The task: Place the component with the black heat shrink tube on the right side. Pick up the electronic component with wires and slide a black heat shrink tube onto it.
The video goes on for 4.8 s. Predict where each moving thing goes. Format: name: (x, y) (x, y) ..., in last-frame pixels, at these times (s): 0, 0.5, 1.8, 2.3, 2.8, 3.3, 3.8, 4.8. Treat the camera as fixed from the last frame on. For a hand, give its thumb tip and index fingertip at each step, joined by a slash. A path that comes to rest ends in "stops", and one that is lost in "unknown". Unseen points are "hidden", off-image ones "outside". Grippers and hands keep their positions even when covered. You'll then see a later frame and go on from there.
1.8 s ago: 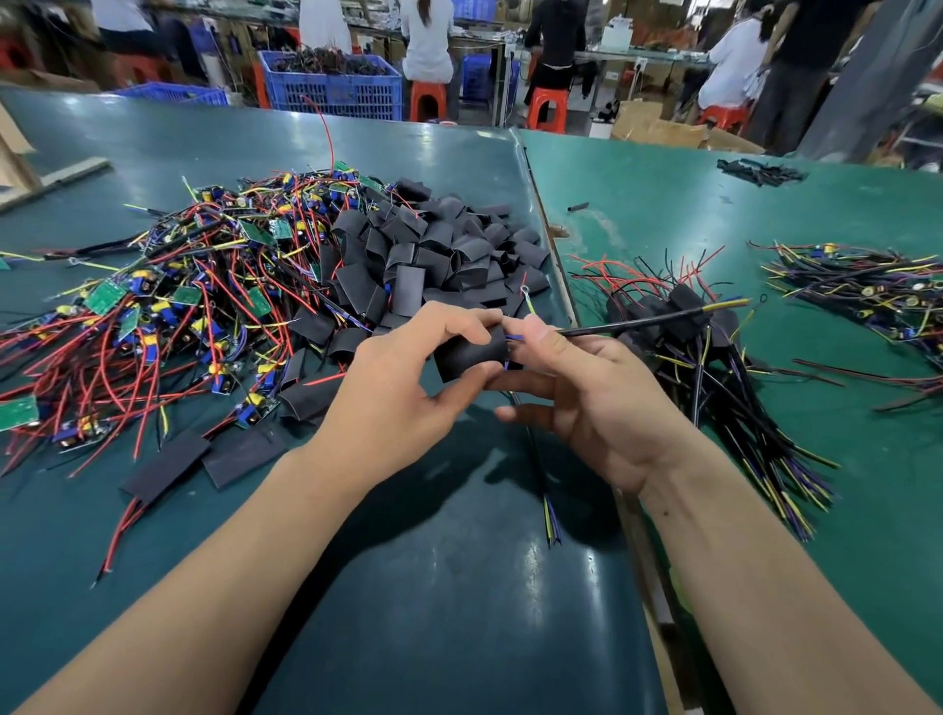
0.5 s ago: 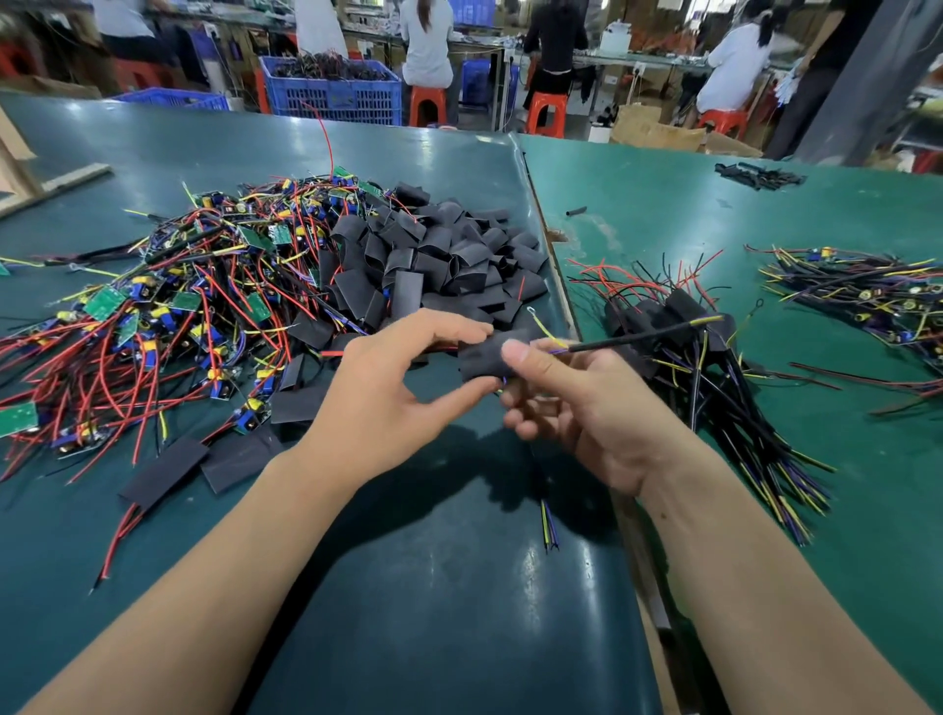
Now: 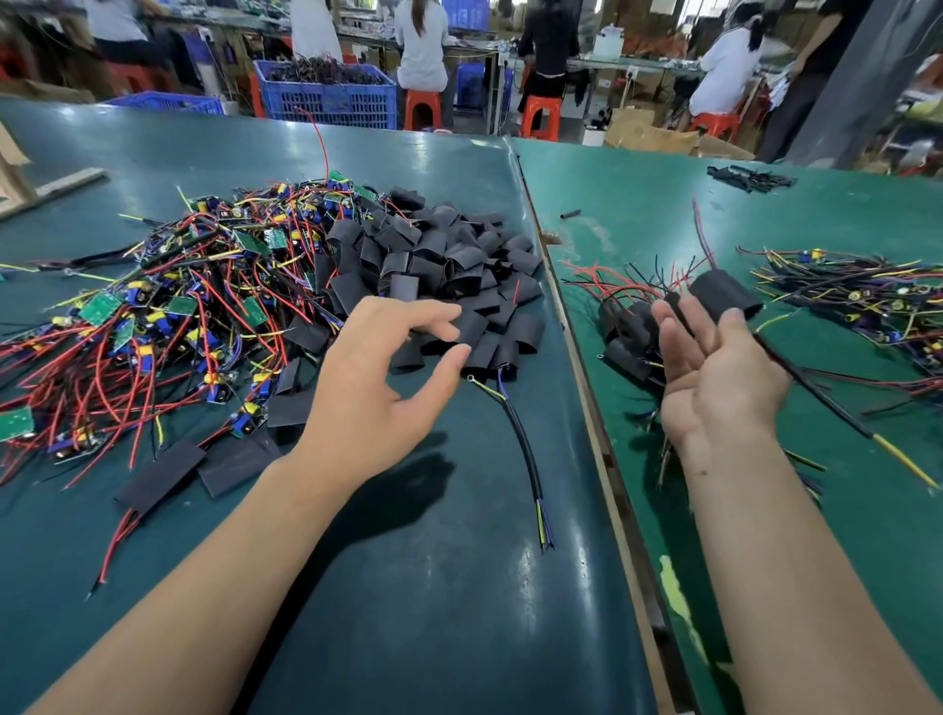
wired circuit board with black sleeve: (725, 296) hidden (689, 320) stops
small circuit board with wires: hidden hidden hidden (254, 315) (228, 326) (311, 250) (487, 334) (458, 323)
left hand: (456, 345)/(453, 313) (428, 337)/(424, 325) (307, 328)/(255, 322) (253, 338)/(226, 315) (216, 310)/(229, 326) (339, 279)/(359, 272) (510, 385)/(517, 375) (468, 335)/(477, 361)
right hand: (725, 312)/(696, 313) (681, 304)/(653, 314) (568, 322)/(550, 346) (567, 323)/(548, 346) (570, 323)/(548, 346) (534, 338)/(527, 358) (505, 373)/(485, 327) (496, 371)/(481, 316)

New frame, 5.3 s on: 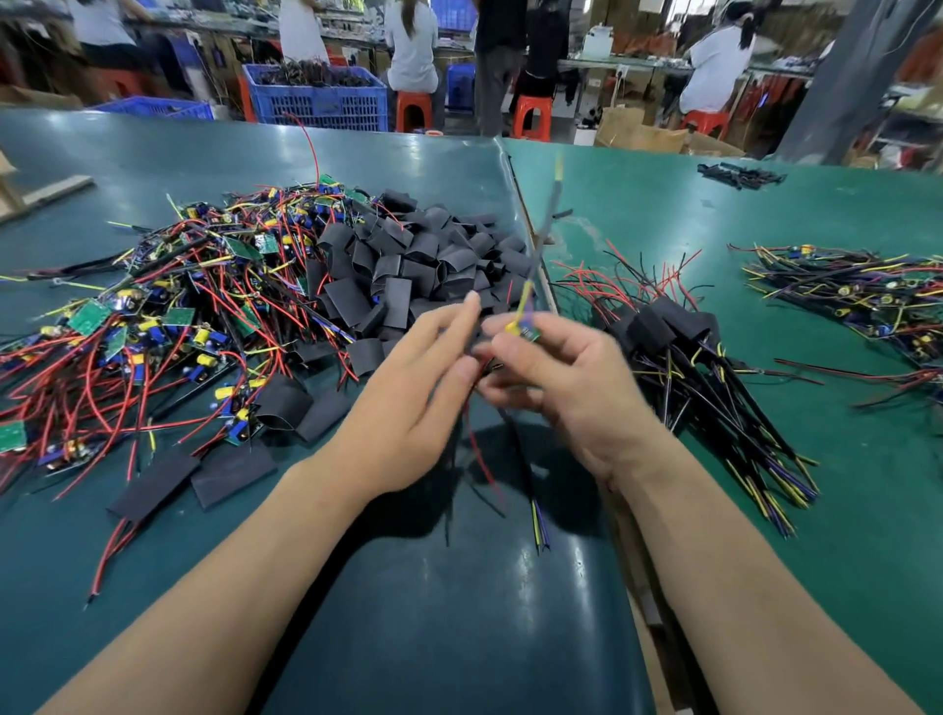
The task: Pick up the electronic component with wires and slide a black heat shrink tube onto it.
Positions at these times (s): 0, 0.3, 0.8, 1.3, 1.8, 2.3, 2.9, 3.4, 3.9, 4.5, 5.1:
small circuit board with wires: (519, 333) (626, 285) (641, 291) (631, 303) (645, 300) (624, 305) (581, 317) (497, 338) (504, 341) (495, 349) (490, 353)
black heat shrink tube: (365, 355) (365, 355) (400, 385) (389, 389) (456, 388) (442, 361) (443, 372) (445, 360) stops
left hand: (471, 360)/(479, 301) (451, 395)/(462, 357) (421, 379)/(422, 375) (419, 387)/(387, 371) (468, 400)/(470, 367) (459, 372)/(453, 345) (465, 380)/(463, 335) (471, 367)/(462, 332) (477, 369)/(468, 331) (481, 375)/(469, 331) (493, 377)/(464, 302)
right hand: (499, 346)/(490, 333) (603, 283)/(600, 271) (606, 284)/(611, 274) (579, 301)/(605, 278) (597, 289)/(621, 266) (571, 303)/(595, 279) (533, 320)/(548, 307) (520, 333)/(510, 316) (527, 332)/(515, 325) (516, 347)/(507, 335) (505, 348)/(503, 341)

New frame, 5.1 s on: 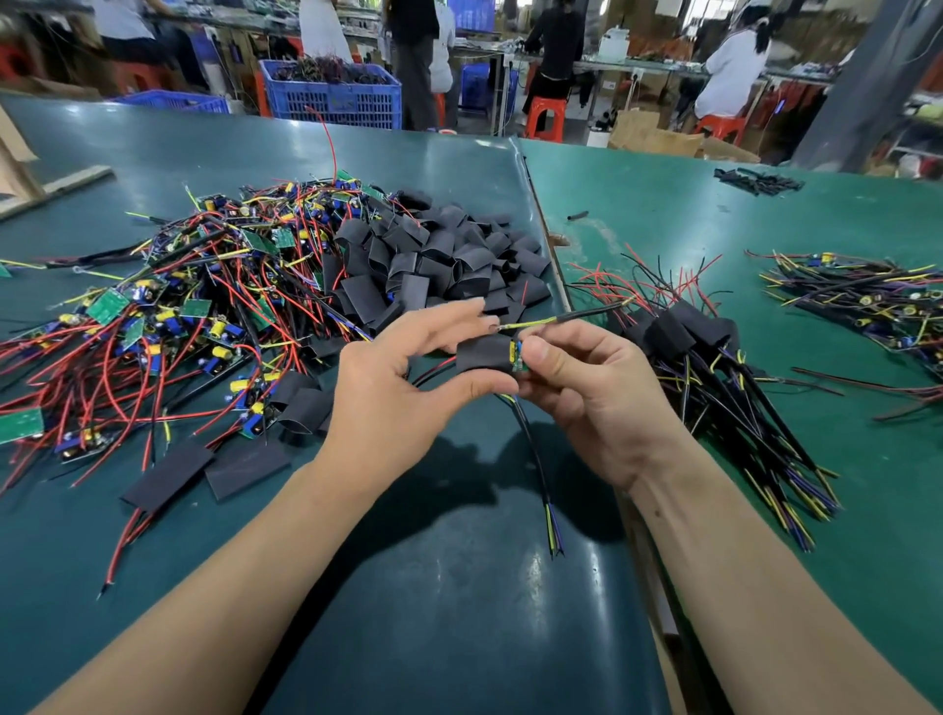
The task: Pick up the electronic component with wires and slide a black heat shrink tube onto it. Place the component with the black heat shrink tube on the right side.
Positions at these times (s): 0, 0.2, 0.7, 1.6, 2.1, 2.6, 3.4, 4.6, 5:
small circuit board with wires: (510, 354) (529, 337) (536, 348) (538, 355) (539, 355) (531, 345) (514, 360) (702, 319) (711, 323)
black heat shrink tube: (485, 354) (506, 335) (512, 349) (517, 355) (523, 361) (520, 347) (502, 356) (697, 317) (711, 323)
left hand: (513, 379)/(485, 302) (488, 356)/(479, 317) (478, 360)/(470, 316) (486, 374)/(459, 305) (514, 385)/(492, 318) (484, 366)/(458, 306) (488, 370)/(455, 301) (422, 314)/(435, 304) (416, 313)/(430, 322)
right hand: (526, 349)/(524, 342) (541, 333)/(540, 326) (546, 339)/(539, 332) (545, 342)/(531, 334) (544, 338)/(532, 330) (552, 332)/(543, 322) (517, 359)/(502, 324) (699, 322)/(713, 331) (674, 332)/(679, 336)

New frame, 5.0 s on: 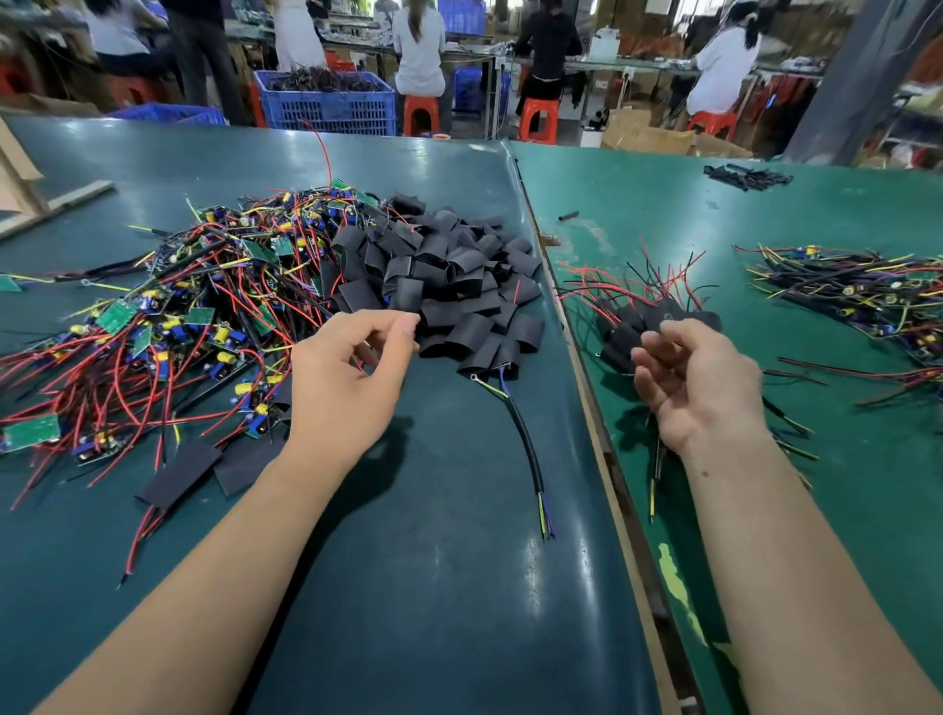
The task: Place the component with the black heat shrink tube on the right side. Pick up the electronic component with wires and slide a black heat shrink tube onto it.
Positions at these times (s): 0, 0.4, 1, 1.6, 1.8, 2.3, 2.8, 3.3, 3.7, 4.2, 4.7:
small circuit board with wires: hidden hidden hidden (260, 314) (297, 284) (533, 336) (612, 304) (581, 307) (603, 284) (629, 329) (633, 322)
black heat shrink tube: hidden hidden hidden hidden hidden (388, 352) (396, 360) (402, 367) (410, 369) (412, 379) (443, 350)
left hand: (409, 314)/(422, 323) (395, 312)/(410, 321) (299, 361)/(276, 338) (268, 309)/(281, 283) (338, 305)/(364, 281) (585, 458)/(573, 357) (424, 372)/(412, 346) (415, 364)/(402, 355) (420, 370)/(409, 352) (433, 376)/(425, 364) (449, 364)/(445, 321)
right hand: (657, 326)/(661, 330) (615, 326)/(614, 322) (565, 336)/(559, 344) (558, 336)/(551, 347) (547, 342)/(542, 349) (515, 369)/(513, 336) (581, 312)/(588, 289) (588, 310)/(581, 275) (606, 295)/(590, 270) (626, 276)/(604, 307) (581, 325)/(586, 312)

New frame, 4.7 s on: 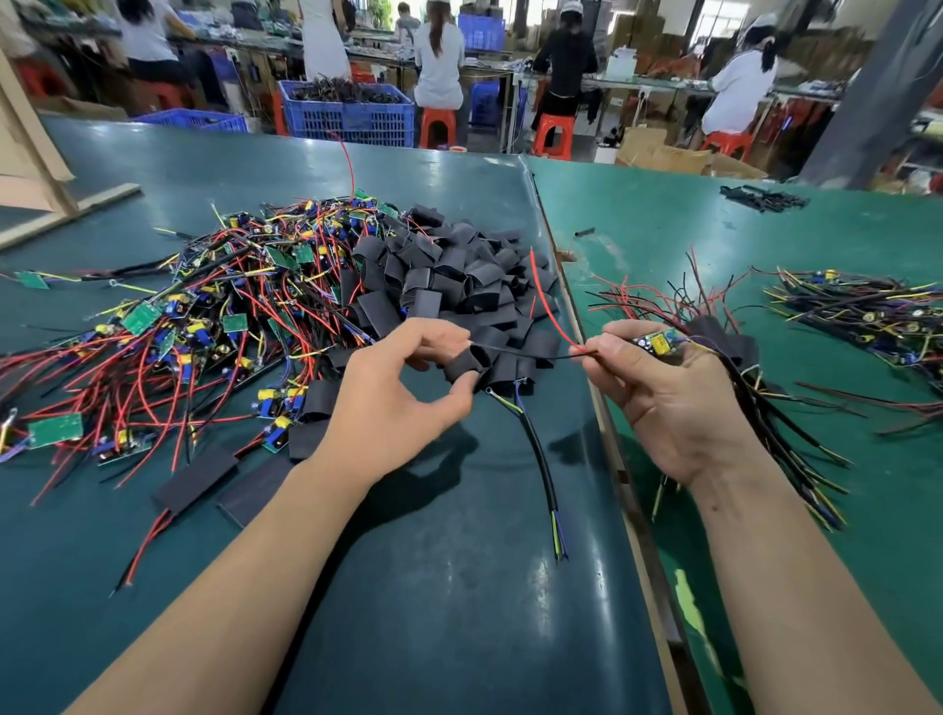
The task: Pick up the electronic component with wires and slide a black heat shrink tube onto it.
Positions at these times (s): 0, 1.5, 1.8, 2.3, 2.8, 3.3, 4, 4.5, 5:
small circuit board with wires: (656, 343) (626, 369) (621, 374) (609, 352) (536, 372) (525, 374) (524, 374) (520, 363) (512, 374)
black heat shrink tube: (464, 364) (457, 357) (457, 363) (487, 394) (497, 392) (501, 393) (493, 390) (492, 370) (491, 378)
left hand: (467, 377)/(466, 335) (459, 372)/(455, 327) (462, 376)/(462, 329) (492, 406)/(500, 357) (505, 402)/(507, 356) (506, 403)/(504, 355) (508, 398)/(493, 366) (493, 384)/(484, 348) (506, 390)/(496, 347)
right hand: (602, 344)/(608, 331) (565, 386)/(576, 379) (563, 396)/(572, 390) (557, 357)/(588, 338) (543, 350)/(530, 335) (536, 361)/(535, 354) (521, 396)/(542, 370) (543, 369)/(540, 355) (535, 365)/(513, 365)

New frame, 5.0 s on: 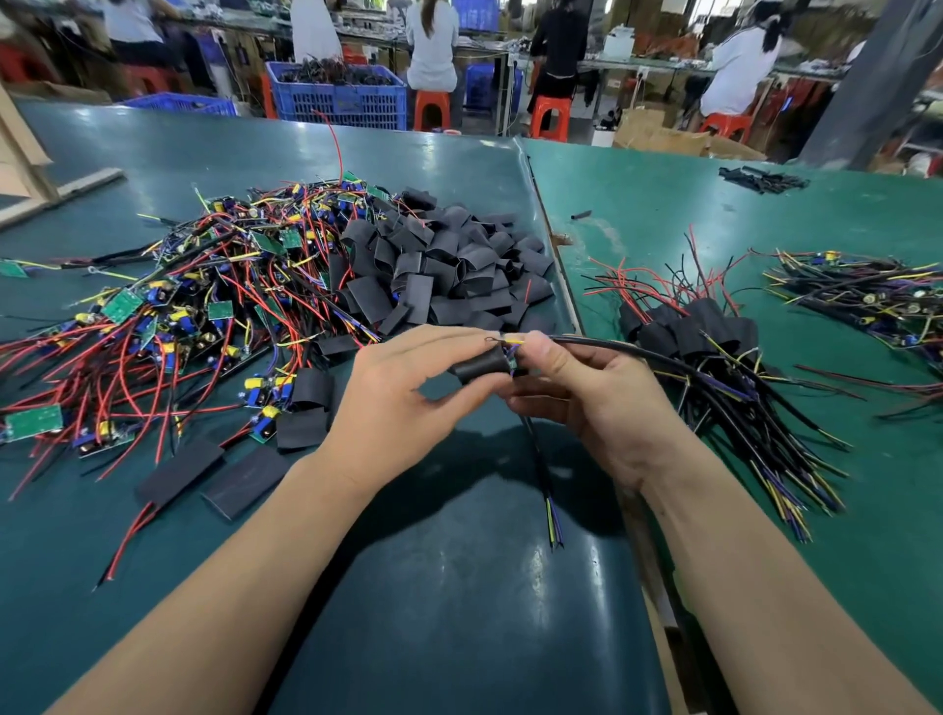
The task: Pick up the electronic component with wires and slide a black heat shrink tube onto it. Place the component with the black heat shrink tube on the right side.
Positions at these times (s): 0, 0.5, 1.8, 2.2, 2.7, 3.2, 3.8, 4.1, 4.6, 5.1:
small circuit board with wires: (504, 358) (497, 356) (504, 351) (718, 316) (702, 318) stops
black heat shrink tube: (482, 363) (480, 356) (492, 351) (715, 314) (702, 318) stops
small circuit board with wires: hidden hidden hidden hidden hidden hidden (336, 323) (491, 389) (473, 364) (444, 312)
small circuit board with wires: hidden hidden hidden hidden hidden hidden hidden hidden (432, 403) (464, 445)
left hand: (498, 375)/(488, 332) (496, 371)/(474, 335) (520, 378)/(492, 320) (466, 327)/(459, 312) (438, 336)/(439, 337) (318, 337)/(298, 321) (359, 287)/(364, 286) (517, 383)/(524, 368) (492, 356)/(483, 350) (419, 322)/(427, 283)
right hand: (528, 349)/(505, 350) (517, 363)/(517, 351) (519, 343)/(520, 348) (724, 322)/(709, 324) (678, 324)/(678, 326) (594, 332)/(590, 333) (577, 337)/(573, 343) (512, 410)/(501, 324) (541, 338)/(535, 336) (539, 348)/(535, 309)

